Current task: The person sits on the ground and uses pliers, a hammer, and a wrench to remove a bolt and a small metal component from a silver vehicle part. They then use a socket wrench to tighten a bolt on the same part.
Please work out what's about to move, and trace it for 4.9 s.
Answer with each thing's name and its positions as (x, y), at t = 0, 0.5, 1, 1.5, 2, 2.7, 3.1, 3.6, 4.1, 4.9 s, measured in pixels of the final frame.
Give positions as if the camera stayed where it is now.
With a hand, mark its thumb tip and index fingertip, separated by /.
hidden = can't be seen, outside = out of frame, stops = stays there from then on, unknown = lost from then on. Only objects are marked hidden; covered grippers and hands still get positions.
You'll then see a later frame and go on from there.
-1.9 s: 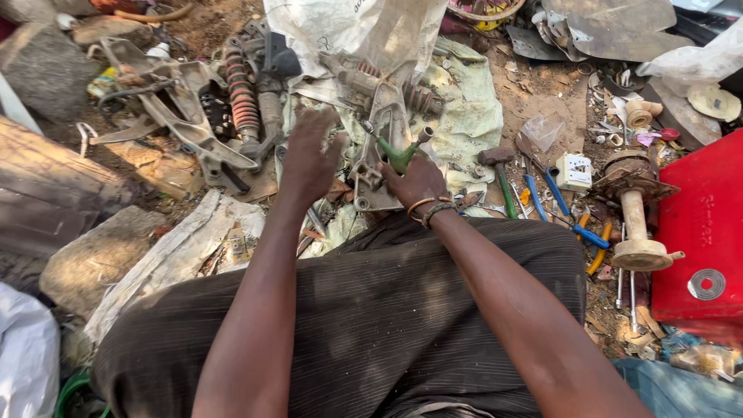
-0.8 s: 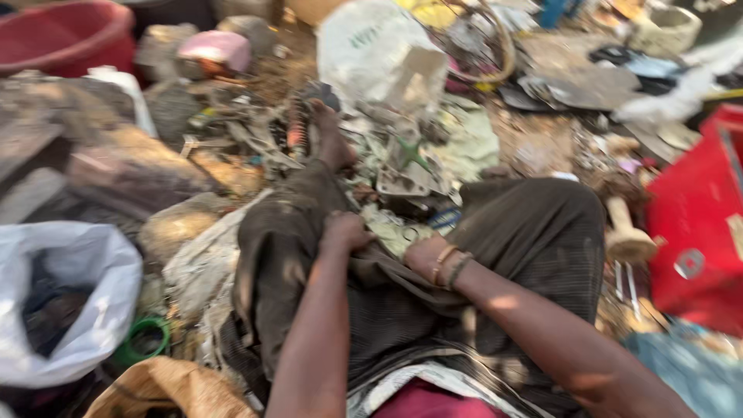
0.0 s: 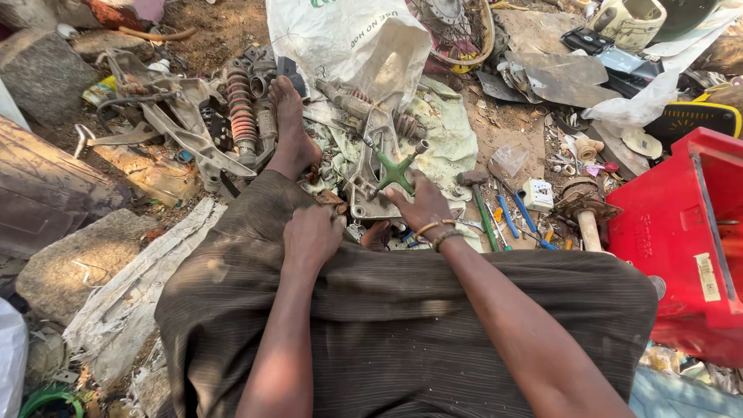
green cross socket wrench: (395, 172) (379, 166) (381, 167) (382, 153) (380, 159) (374, 142) (365, 133) (387, 166) (387, 169) (376, 162)
left hand: (343, 221)/(330, 221) (372, 171)/(378, 150) (395, 182)/(378, 155) (394, 187)/(373, 171) (370, 273)/(347, 273) (385, 187)/(357, 169) (366, 183)/(352, 191) (386, 193)/(393, 185) (355, 158)/(350, 146) (425, 259)/(415, 251)
right hand: (386, 187)/(412, 178) (381, 181)/(404, 185) (384, 184)/(395, 191) (377, 198)/(403, 201) (366, 188)/(401, 213) (368, 196)/(388, 202) (365, 188)/(376, 157) (400, 167)/(403, 159) (423, 148)/(405, 148) (418, 237)/(408, 247)

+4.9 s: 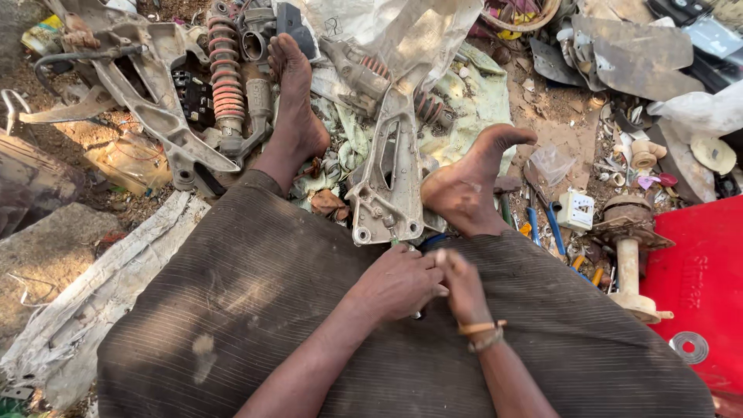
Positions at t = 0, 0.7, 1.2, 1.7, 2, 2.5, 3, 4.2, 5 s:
green cross socket wrench: (420, 215) (418, 207) (417, 192) (417, 199) (412, 200) (415, 199) (424, 206) (436, 236) (440, 204)
left hand: (448, 294)/(435, 278) (378, 145)/(394, 172) (392, 160)/(397, 141) (405, 153)/(415, 136) (410, 149)/(413, 146) (376, 166)/(362, 190) (403, 235)/(396, 237) (454, 187)/(450, 173) (446, 168)/(431, 172)
right hand: (440, 255)/(425, 261) (426, 216)/(445, 193) (425, 196)/(437, 191) (417, 211)/(433, 206) (401, 226)/(413, 204) (438, 212)/(439, 205) (436, 188)/(447, 153) (463, 166)/(440, 166) (434, 217)/(440, 209)

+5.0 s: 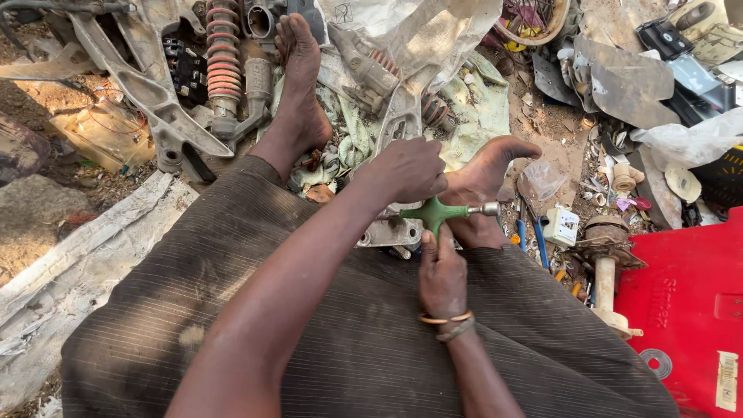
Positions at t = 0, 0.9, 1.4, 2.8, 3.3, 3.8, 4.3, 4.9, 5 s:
green cross socket wrench: (433, 212) (420, 202) (407, 193) (408, 208) (423, 208) (420, 204) (418, 199) stops
silver cast metal vehicle bracket: (401, 145) (401, 145) (401, 145) (401, 145) (401, 145) (376, 169) (367, 166) stops
left hand: (443, 177)/(426, 179) (397, 262)/(383, 223) (412, 233)/(406, 216) (430, 248)/(423, 238) (336, 209)/(334, 209) (349, 211)/(354, 212) (353, 202)/(363, 227) (361, 205)/(361, 223) (360, 202)/(361, 221)
right hand: (427, 227)/(431, 218) (430, 98)/(402, 116) (504, 152)/(491, 145) (378, 90)/(352, 103) (420, 221)/(420, 201) (398, 208)/(414, 234) (396, 202)/(411, 228) (394, 208)/(435, 208) (401, 214)/(426, 197)

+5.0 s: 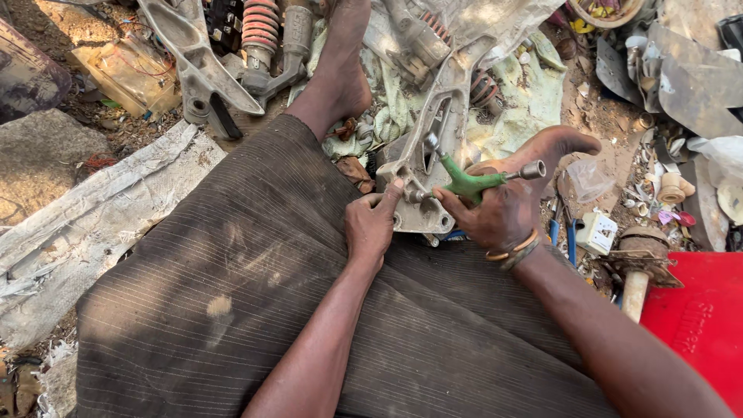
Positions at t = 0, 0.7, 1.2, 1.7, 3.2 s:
green cross socket wrench: (466, 185) (464, 177) (465, 186) (459, 192) (479, 196)
silver cast metal vehicle bracket: (434, 142) (456, 137) (434, 108) (431, 121) (447, 156)
right hand: (443, 200)/(471, 186) (519, 201)/(481, 197) (465, 132)/(456, 126) (513, 169)/(498, 150) (463, 195)/(480, 178)

